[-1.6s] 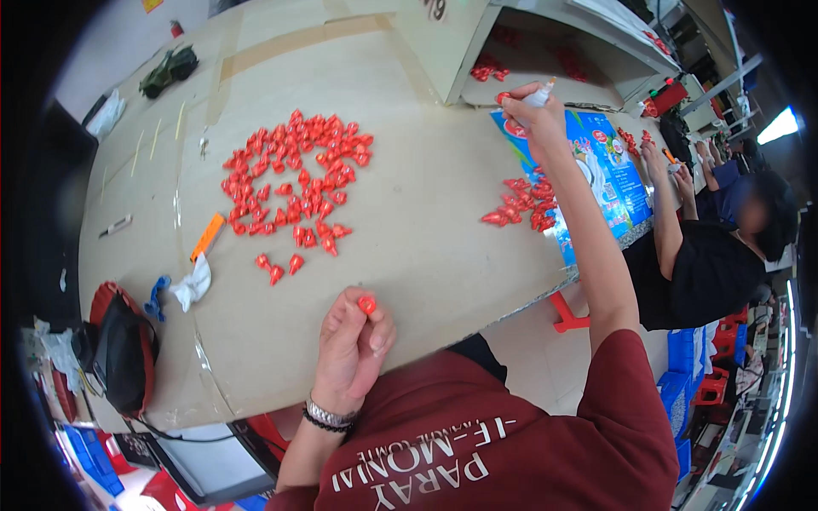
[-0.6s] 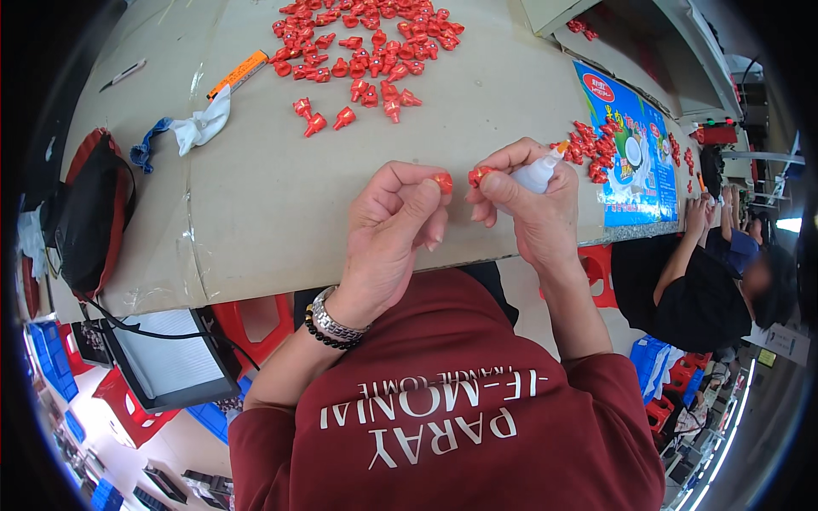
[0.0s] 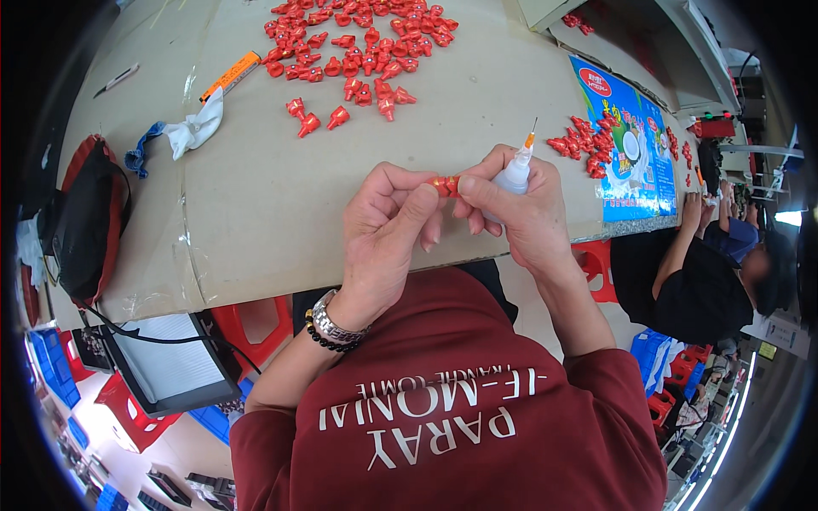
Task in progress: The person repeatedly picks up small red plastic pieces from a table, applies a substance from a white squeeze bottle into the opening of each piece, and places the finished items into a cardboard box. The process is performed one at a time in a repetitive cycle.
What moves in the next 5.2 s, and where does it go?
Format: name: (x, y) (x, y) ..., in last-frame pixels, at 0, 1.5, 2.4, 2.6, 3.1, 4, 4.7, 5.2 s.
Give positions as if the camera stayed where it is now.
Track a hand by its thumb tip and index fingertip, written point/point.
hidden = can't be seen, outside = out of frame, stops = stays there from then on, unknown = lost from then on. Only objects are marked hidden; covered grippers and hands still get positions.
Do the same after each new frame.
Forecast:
white squeeze glue bottle: (514, 175) (493, 182) (500, 215) (501, 218) (537, 188) (580, 156) (494, 173) (515, 171)
red plastic cone piece: (438, 187) (429, 193) (428, 198) (430, 200) (462, 176) hidden (557, 156) (557, 156)
red plastic base piece: (454, 187) (439, 191) (443, 202) (445, 203) (484, 174) hidden (565, 161) (565, 161)
red plastic cone piece: (386, 109) (386, 109) (386, 109) (386, 109) (386, 109) (392, 117) (438, 184) (412, 177)
left hand: (425, 189)/(433, 187) (424, 195)/(425, 197) (423, 204)/(423, 202) (426, 205)/(427, 203) (443, 205)/(435, 179) (394, 121)/(383, 114) (437, 189)/(425, 174) (398, 180)/(414, 178)
right hand: (465, 179)/(468, 187) (445, 188)/(454, 197) (448, 212)/(449, 194) (448, 213)/(450, 195) (491, 182)/(490, 170) (557, 158)/(573, 130) (446, 184)/(466, 164) (507, 187)/(516, 146)

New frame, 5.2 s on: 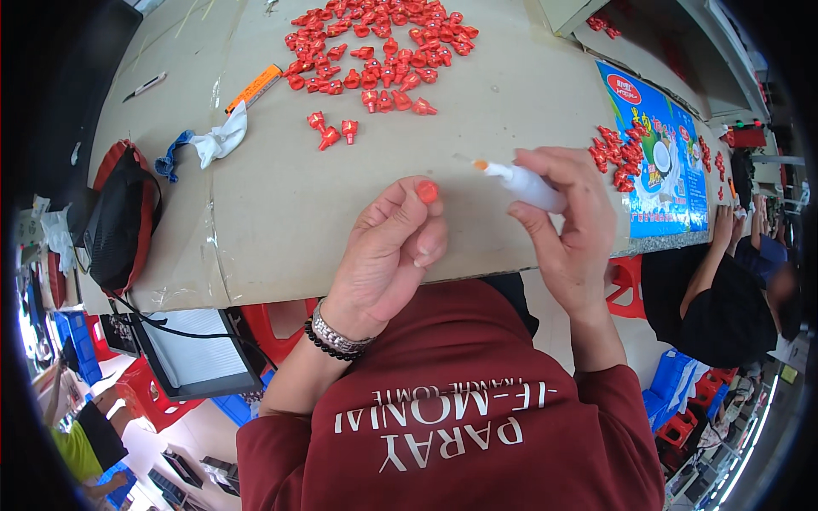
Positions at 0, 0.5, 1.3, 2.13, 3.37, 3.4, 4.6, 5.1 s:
white squeeze glue bottle: (530, 187) (509, 199) (506, 202) (510, 202) (506, 209) (506, 209) (658, 78) (618, 33)
left hand: (413, 194)/(430, 192) (407, 191)/(435, 187) (412, 191)/(437, 207) (419, 198)/(429, 189) (412, 188)/(427, 191) (412, 187)/(428, 193) (406, 190)/(413, 193) (403, 187)/(410, 192)
right hand: (524, 202)/(531, 162) (518, 209)/(529, 190) (532, 214)/(525, 189) (530, 213)/(530, 193) (518, 218)/(528, 201) (518, 218)/(528, 201) (636, 68)/(650, 69) (605, 36)/(613, 34)

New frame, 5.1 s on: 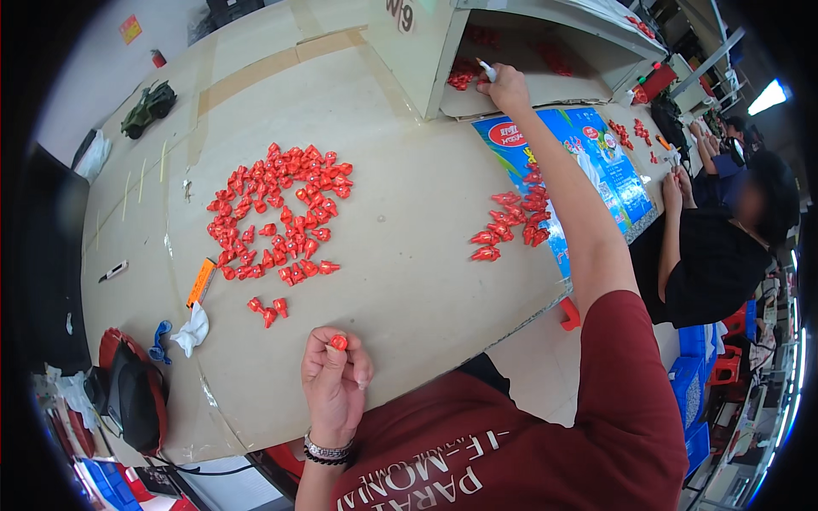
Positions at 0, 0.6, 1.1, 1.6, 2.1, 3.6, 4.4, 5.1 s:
white squeeze glue bottle: (489, 73) (461, 248) (436, 294) (431, 318) (417, 320) (402, 333) (411, 329) (415, 351)
red plastic cone piece: (339, 342) (352, 351) (347, 357) (352, 354) (359, 353) (367, 353) (356, 351) (363, 357)
red plastic base piece: (478, 79) (421, 261) (390, 309) (382, 334) (372, 347) (367, 358) (369, 344) (371, 359)
left hand: (332, 344)/(341, 341) (345, 353)/(354, 346) (339, 354)/(350, 349) (345, 353)/(357, 346) (359, 354)/(359, 346) (368, 354)/(360, 363) (349, 354)/(351, 347) (361, 359)/(365, 358)
right hand: (479, 84)/(486, 76) (434, 256)/(432, 238) (405, 305)/(399, 284) (394, 324)/(388, 313) (382, 331)/(392, 335) (368, 343)/(386, 346) (373, 349)/(372, 331) (377, 361)/(380, 350)

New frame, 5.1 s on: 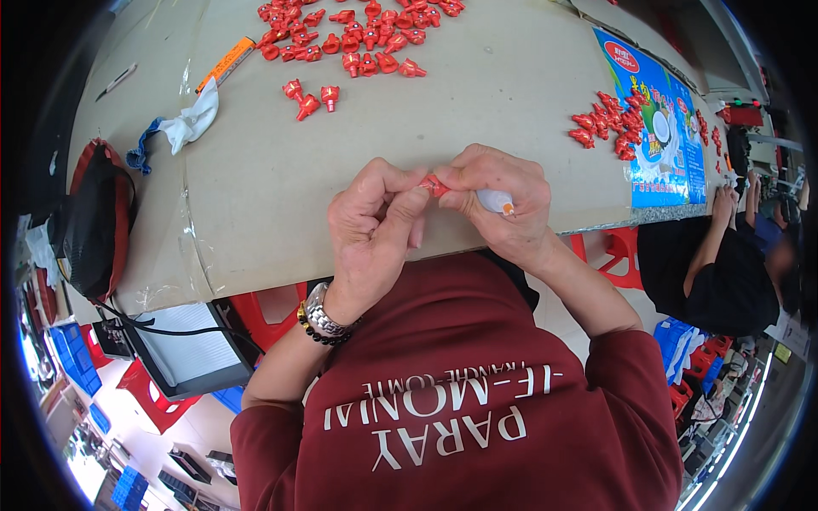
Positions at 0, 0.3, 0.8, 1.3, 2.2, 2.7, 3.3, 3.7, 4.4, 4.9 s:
white squeeze glue bottle: (493, 201) (495, 188) (497, 169) (505, 183) (510, 187) (594, 133) (587, 135) (675, 138) (641, 84) (672, 98)
red plastic cone piece: (428, 185) (429, 181) (431, 179) (429, 182) (432, 189) (553, 104) (560, 111) (563, 112) hidden hidden
red plastic base piece: (440, 189) (441, 185) (445, 178) (447, 180) (453, 182) (567, 109) (564, 104) (567, 101) hidden hidden
pile of assembled red pieces: (613, 123) (613, 123) (613, 123) (613, 123) (613, 123) (613, 123) (613, 123) (613, 123) (615, 118) (625, 96)
left hand: (419, 189)/(424, 190) (419, 183)/(422, 186) (414, 181)/(422, 183) (430, 192)/(430, 182) (386, 148)/(420, 173) (373, 169)/(389, 220) (315, 163)/(347, 191) (496, 192)/(520, 110) (619, 155)/(631, 81) (637, 130)/(650, 65)
right hand: (437, 200)/(450, 185) (436, 195)/(451, 179) (444, 181)/(450, 178) (444, 192)/(458, 175) (448, 193)/(459, 176) (569, 118)/(573, 107) (574, 116)/(573, 96) (662, 119)/(664, 109) (625, 71)/(626, 64) (661, 80)/(652, 72)

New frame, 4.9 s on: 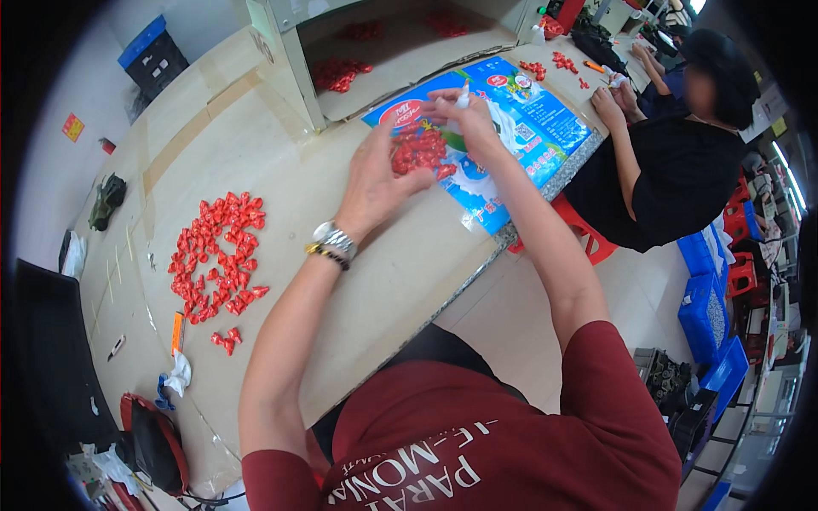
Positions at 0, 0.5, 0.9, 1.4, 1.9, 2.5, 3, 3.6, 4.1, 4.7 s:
white squeeze glue bottle: (463, 98) (405, 234) (363, 270) (329, 295) (323, 304) (327, 305) (338, 299) (332, 317) (315, 343) (316, 343)
red plastic cone piece: (259, 291) (259, 291) (262, 294) (272, 331) (287, 340) (284, 341) (292, 335) (290, 344) (289, 351) (294, 350)
left hand: (433, 178)/(400, 112) (219, 327)/(218, 315) (264, 303)/(257, 287) (256, 332)/(270, 320) (274, 338)/(286, 334) (271, 341)/(285, 323) (279, 340)/(292, 317) (275, 347)/(292, 342) stops
right hand: (438, 98)/(431, 96) (370, 239)/(373, 239) (334, 285)/(338, 286) (317, 318)/(303, 286) (326, 321)/(305, 295) (320, 321)/(313, 289) (328, 323)/(330, 288) (336, 324)/(334, 302) (320, 356)/(315, 339) (322, 363)/(322, 342)

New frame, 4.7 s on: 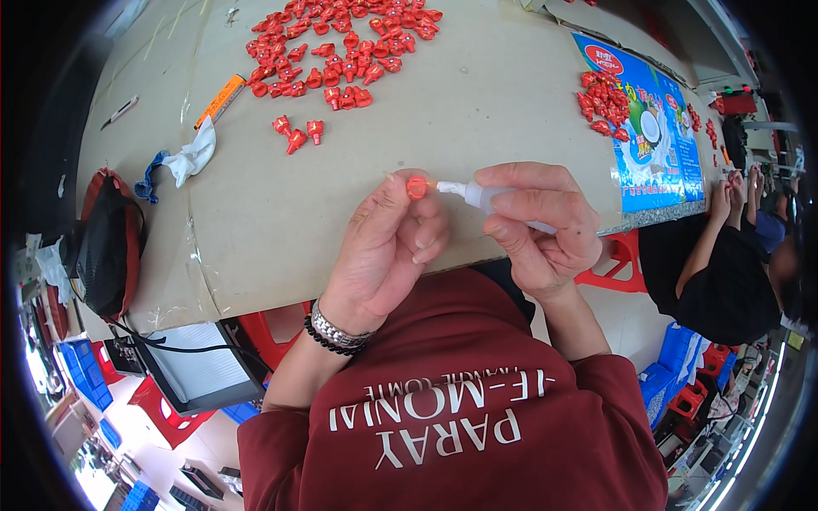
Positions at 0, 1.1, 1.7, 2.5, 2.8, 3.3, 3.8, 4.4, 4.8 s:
white squeeze glue bottle: (493, 199) (492, 197) (507, 201) (508, 203) (510, 207) (506, 214) (447, 76) (401, 69) (619, 13)
red plastic cone piece: (417, 188) (420, 184) (421, 181) (416, 184) (412, 183) (406, 183) (410, 212) (374, 227) (371, 229)
left hand: (391, 174)/(423, 183) (394, 172)/(424, 184) (399, 178)/(422, 178) (412, 189)/(415, 165) (411, 190)/(409, 164) (405, 188)/(398, 161) (406, 218)/(407, 198) (369, 232)/(372, 212) (360, 236)/(364, 220)
right hand: (481, 227)/(508, 203) (483, 214)/(499, 203) (493, 219)/(516, 208) (495, 226)/(524, 213) (495, 227)/(527, 216) (491, 247)/(523, 222) (426, 97)/(430, 66) (398, 76)/(406, 62) (602, 11)/(609, 12)

